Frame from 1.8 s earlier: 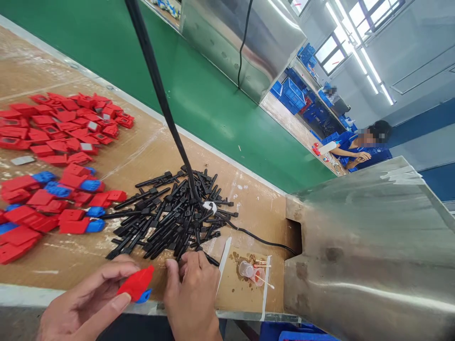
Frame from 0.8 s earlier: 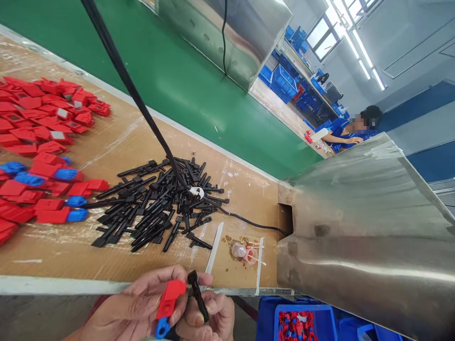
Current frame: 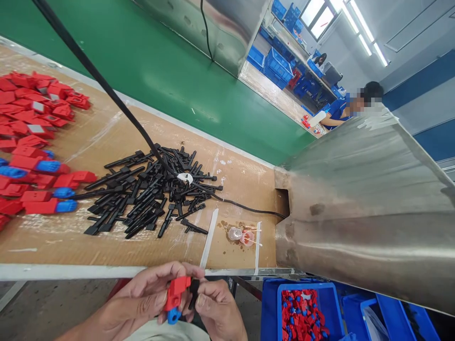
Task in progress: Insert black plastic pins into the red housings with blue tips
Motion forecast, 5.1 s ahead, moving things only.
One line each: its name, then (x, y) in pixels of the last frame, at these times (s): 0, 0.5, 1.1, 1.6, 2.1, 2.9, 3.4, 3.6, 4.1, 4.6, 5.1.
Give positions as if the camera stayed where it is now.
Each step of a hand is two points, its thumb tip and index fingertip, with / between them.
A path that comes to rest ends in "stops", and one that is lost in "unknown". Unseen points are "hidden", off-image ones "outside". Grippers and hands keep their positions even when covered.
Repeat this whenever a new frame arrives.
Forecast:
red housing with blue tip: (175, 295) (181, 279) (185, 276) (184, 276) (183, 272) (184, 245) (180, 269) (177, 282) (187, 293) (179, 310) (181, 303)
black plastic pin: (193, 295) (208, 297) (205, 305) (197, 305) (196, 304) (195, 303) (195, 302) (195, 302) (198, 311) (192, 321) (194, 319)
right hand: (197, 303)/(188, 321) (215, 296)/(192, 301) (213, 299)/(191, 310) (202, 302)/(185, 308) (198, 306)/(182, 312) unknown

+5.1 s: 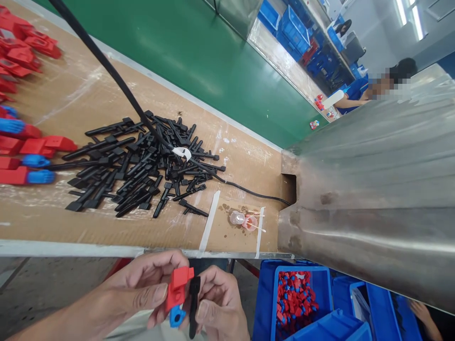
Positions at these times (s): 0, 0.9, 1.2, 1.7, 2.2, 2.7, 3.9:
red housing with blue tip: (178, 292) (183, 275) (183, 275) (183, 272) (184, 268) (183, 266) (172, 266)
black plastic pin: (193, 305) (196, 294) (194, 295) (194, 293) (192, 292) (188, 290) (177, 286)
left hand: (174, 288)/(181, 292) (180, 272)/(184, 277) (182, 273)/(183, 272) (185, 269)/(184, 270) (196, 263)/(180, 273) (185, 266)/(179, 270) (175, 272)/(173, 274)
right hand: (194, 314)/(190, 296) (196, 300)/(188, 277) (193, 303)/(189, 275) (192, 295)/(180, 272) (187, 294)/(177, 272) (179, 292)/(184, 265) (173, 291)/(162, 313)

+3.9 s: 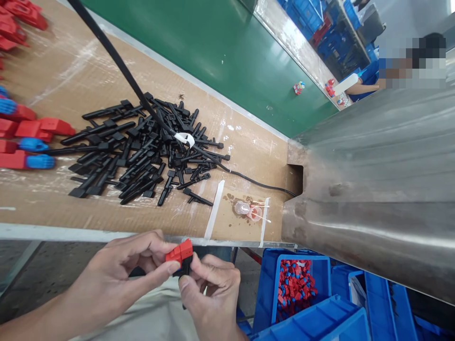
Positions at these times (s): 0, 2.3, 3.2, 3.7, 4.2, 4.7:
red housing with blue tip: (179, 254) hidden (171, 278) (173, 278) (172, 282) (160, 293)
black plastic pin: (184, 273) (192, 275) (169, 284) (171, 284) (175, 288) (167, 297)
right hand: (181, 277)/(170, 297) (193, 286)/(196, 264) (172, 295)/(165, 292) (188, 299)/(173, 292) (193, 293)/(172, 291) (188, 287)/(163, 303)

